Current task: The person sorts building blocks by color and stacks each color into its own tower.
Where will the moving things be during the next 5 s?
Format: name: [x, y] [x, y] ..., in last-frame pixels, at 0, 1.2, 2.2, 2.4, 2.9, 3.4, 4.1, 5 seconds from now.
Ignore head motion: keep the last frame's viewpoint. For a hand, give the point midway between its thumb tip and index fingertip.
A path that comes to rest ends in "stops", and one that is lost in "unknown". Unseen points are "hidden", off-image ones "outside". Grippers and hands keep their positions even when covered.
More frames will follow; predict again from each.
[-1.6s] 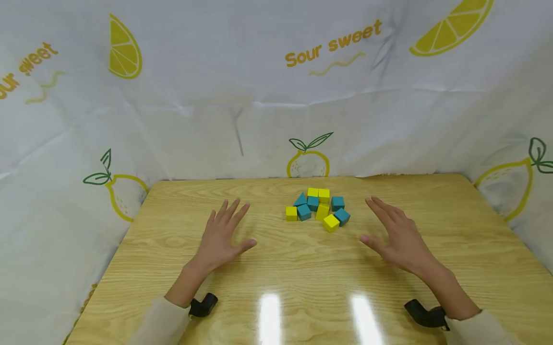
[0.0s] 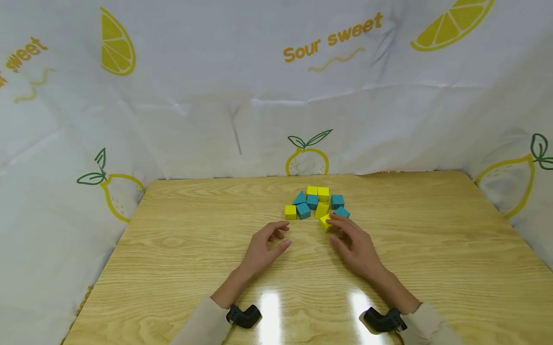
yellow cube block: [326, 222] [315, 229] [292, 238] [287, 239] [273, 245] [267, 245] stops
left hand: [296, 234] [314, 232] [294, 239] [289, 241] [276, 246] [271, 247] stops
right hand: [336, 231] [326, 231] [302, 240] [297, 241] [282, 246] [277, 246] [278, 242] [295, 218]

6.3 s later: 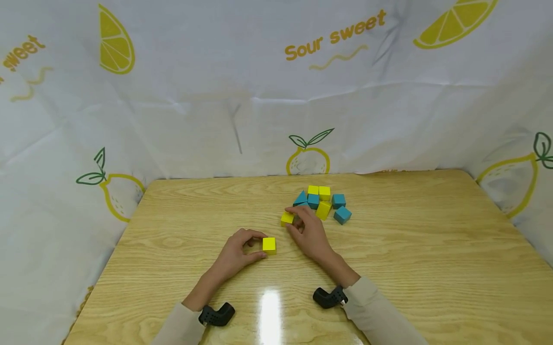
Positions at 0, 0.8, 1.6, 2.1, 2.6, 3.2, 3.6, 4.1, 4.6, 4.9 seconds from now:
yellow cube block: [288, 219] [288, 222] [288, 237] [285, 244] stops
right hand: [292, 218] [294, 221] [294, 237] [290, 244] [289, 246] [288, 246] [288, 246] [288, 246] [288, 244] [293, 233]

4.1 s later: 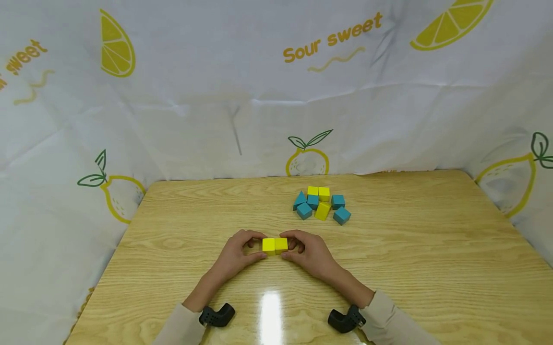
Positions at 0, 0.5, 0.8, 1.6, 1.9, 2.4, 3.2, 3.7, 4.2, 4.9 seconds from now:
right hand: [287, 247] [287, 244] [292, 234] [317, 202] [321, 190] [325, 190] [332, 192] [334, 192] [334, 193] [338, 184]

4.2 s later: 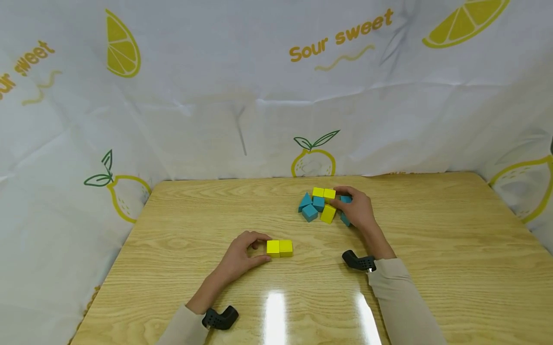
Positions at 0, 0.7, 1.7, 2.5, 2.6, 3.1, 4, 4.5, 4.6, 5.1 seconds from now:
yellow cube block: [329, 195] [333, 185] [320, 209] [307, 228] [305, 230] [290, 237] [275, 243] stops
right hand: [341, 195] [345, 185] [331, 209] [318, 229] [315, 231] [301, 237] [285, 244] stops

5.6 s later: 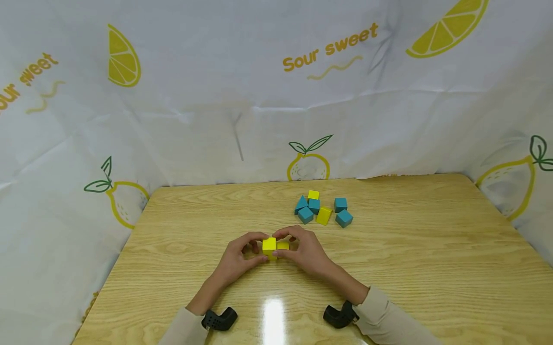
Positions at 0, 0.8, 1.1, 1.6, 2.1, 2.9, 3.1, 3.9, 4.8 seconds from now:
right hand: [279, 246] [287, 235] [298, 221] [316, 205] [325, 192] stops

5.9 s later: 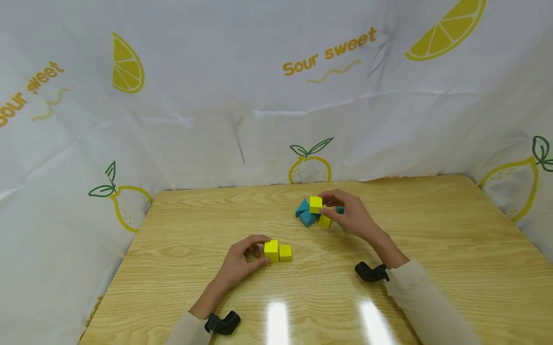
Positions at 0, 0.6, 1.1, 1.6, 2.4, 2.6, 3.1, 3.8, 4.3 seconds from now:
yellow cube block: [316, 205] [306, 223] [292, 242] [286, 247] stops
right hand: [327, 204] [317, 223] [303, 242] [296, 247] [295, 248] [294, 249] [294, 249] [324, 218] [333, 214]

